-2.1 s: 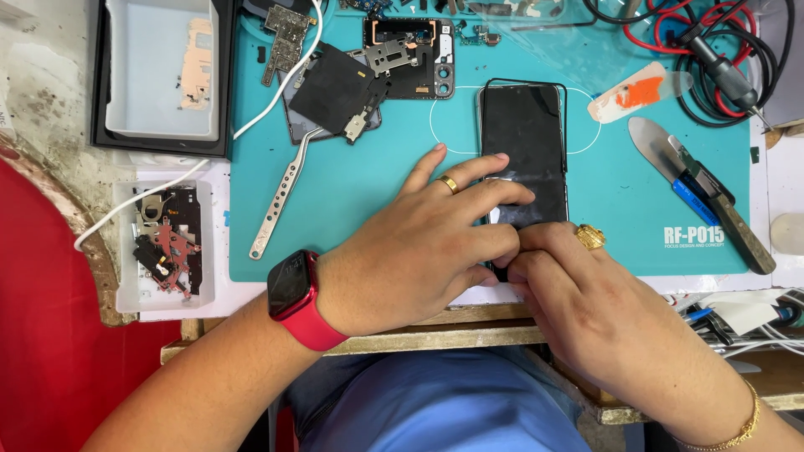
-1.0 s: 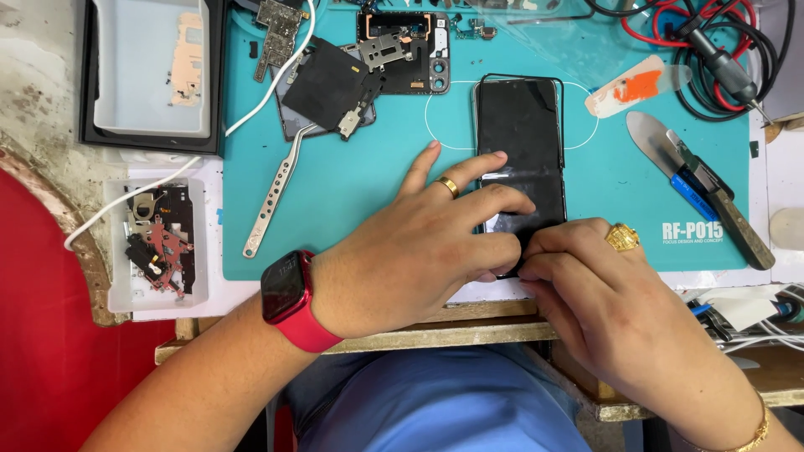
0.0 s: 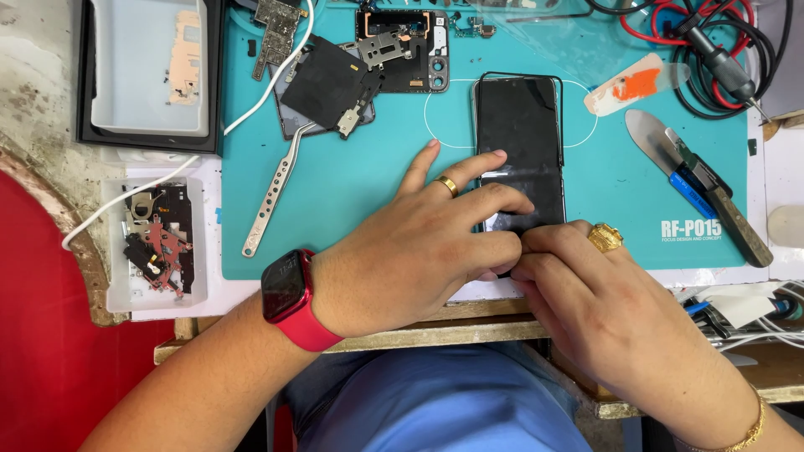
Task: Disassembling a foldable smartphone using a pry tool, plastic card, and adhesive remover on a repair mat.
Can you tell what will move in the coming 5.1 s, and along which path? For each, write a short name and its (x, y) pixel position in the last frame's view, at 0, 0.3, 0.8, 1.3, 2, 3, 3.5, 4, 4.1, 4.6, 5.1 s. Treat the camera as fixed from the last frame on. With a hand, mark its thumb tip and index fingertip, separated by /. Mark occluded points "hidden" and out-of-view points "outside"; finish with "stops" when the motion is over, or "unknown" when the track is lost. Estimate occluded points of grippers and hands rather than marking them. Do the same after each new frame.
left hand: (496, 253)/(490, 267) (497, 253)/(492, 264) (499, 251)/(494, 264) (498, 252)/(494, 264) (497, 254)/(497, 263) (494, 271)/(508, 263) (514, 72)/(518, 62) (488, 76)/(516, 83) (479, 76)/(518, 71) (484, 74)/(522, 75) (474, 83)/(518, 78)
right hand: (526, 276)/(523, 270) (558, 285)/(530, 272) (553, 282)/(538, 270) (548, 277)/(544, 270) (561, 283)/(554, 272) (564, 282)/(567, 264) (572, 288)/(567, 275) (559, 283)/(554, 276) (559, 282)/(555, 275) (570, 284)/(560, 275) (572, 292)/(560, 277)

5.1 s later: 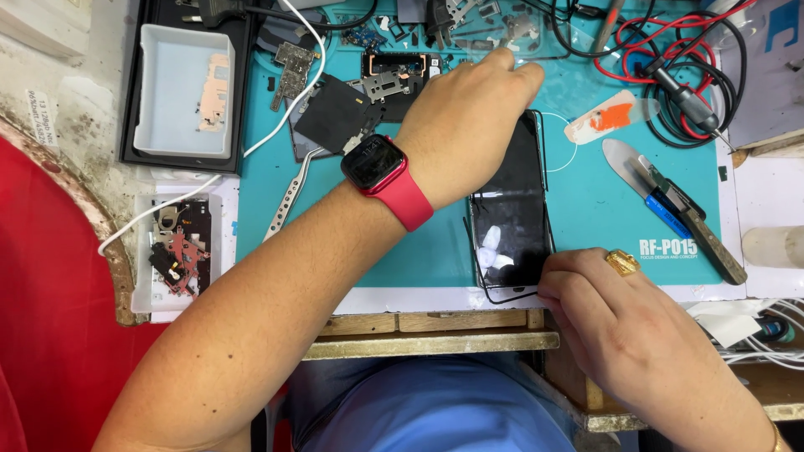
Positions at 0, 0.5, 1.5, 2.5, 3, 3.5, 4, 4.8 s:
thin black screen bezel frame: (509, 201) (508, 195) (504, 200) (396, 151) (331, 137) (346, 127) (360, 130) (360, 130)
translucent needle-tip squeeze bottle: (775, 246) (775, 246) (775, 246) (775, 246) (775, 246) (775, 246) (775, 246) (677, 218)
left hand: (464, 114)/(502, 111) (474, 102)/(512, 94) (460, 108)/(501, 102) (345, 39)/(348, 36) (328, 41)/(319, 37) (338, 54)/(332, 37) (378, 143)/(369, 175) (413, 259)/(406, 258)
right hand: (552, 301)/(541, 288) (551, 293)/(542, 282) (560, 297)/(544, 288) (452, 249)/(419, 242) (381, 238)/(350, 235) (397, 216)/(374, 225) (634, 255)/(609, 236) (653, 232)/(681, 172)

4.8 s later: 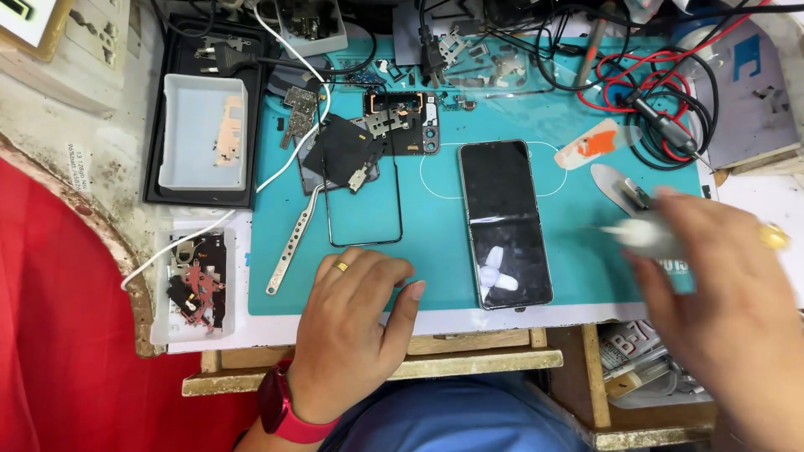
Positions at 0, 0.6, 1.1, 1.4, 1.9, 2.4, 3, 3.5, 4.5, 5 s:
translucent needle-tip squeeze bottle: (663, 236) (579, 202) (590, 196) (649, 197) (652, 200) (653, 200) outside (786, 230) stops
perforated metal tweezers: (294, 239) (294, 239) (294, 239) (294, 239) (294, 239) (294, 239) (294, 239) (294, 239) (307, 225) (283, 242)
wooden-handled small knife: (638, 195) (638, 195) (638, 195) (638, 195) (638, 195) (638, 195) (638, 195) (638, 195) (699, 220) (696, 214)
left hand: (415, 282)/(409, 281) (410, 279)/(404, 279) (412, 278)/(406, 278) (413, 279)/(407, 278) (414, 278)/(408, 278) (414, 278)/(408, 278) (415, 285)/(406, 287) (415, 287)/(406, 287) (278, 281)/(285, 230) (280, 279)/(267, 247)
right hand: (642, 249)/(663, 193) (585, 202)/(551, 175) (601, 202)/(565, 171) (653, 205)/(624, 168) (658, 205)/(627, 176) (659, 204)/(627, 175) (803, 222)/outside (742, 228)/(744, 220) (698, 226)/(698, 211) (696, 233)/(695, 221)

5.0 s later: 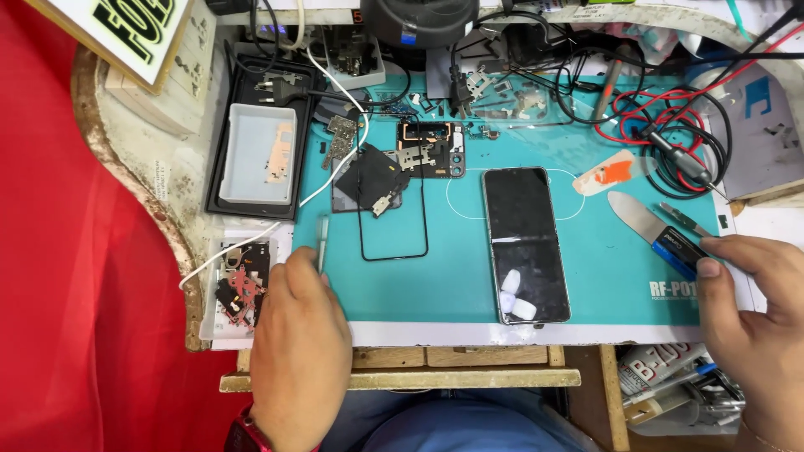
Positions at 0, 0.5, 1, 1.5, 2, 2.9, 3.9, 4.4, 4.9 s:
black foldable smartphone: (524, 241) (524, 241) (524, 241) (524, 236) (527, 235) (523, 271) stops
perforated metal tweezers: (322, 251) (499, 349) (739, 339) (716, 321) (757, 320) (661, 268) (632, 290) (631, 301) (638, 288)
left hand: (318, 285)/(308, 255) (478, 358)/(478, 345) (546, 341)/(563, 313) (534, 307)/(545, 266) (553, 319)/(548, 260) (515, 330)/(547, 296) (524, 296)/(537, 288) stops
right hand: (710, 257)/(709, 245) (598, 361)/(617, 329) (698, 303)/(677, 315) (669, 294)/(683, 275) (696, 287)/(698, 279) (597, 287)/(600, 274) (576, 290)/(571, 282) (574, 292)/(575, 282) (578, 290)/(580, 279)

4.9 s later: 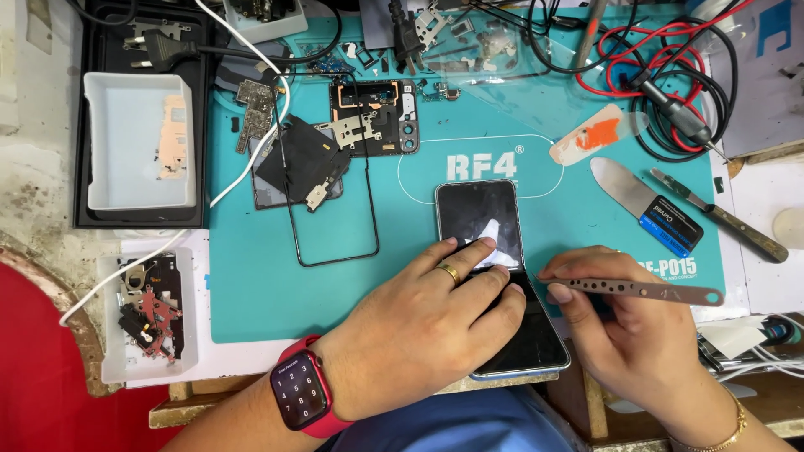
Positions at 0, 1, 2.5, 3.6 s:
perforated metal tweezers: (631, 289) (624, 304) (627, 310) (635, 293)

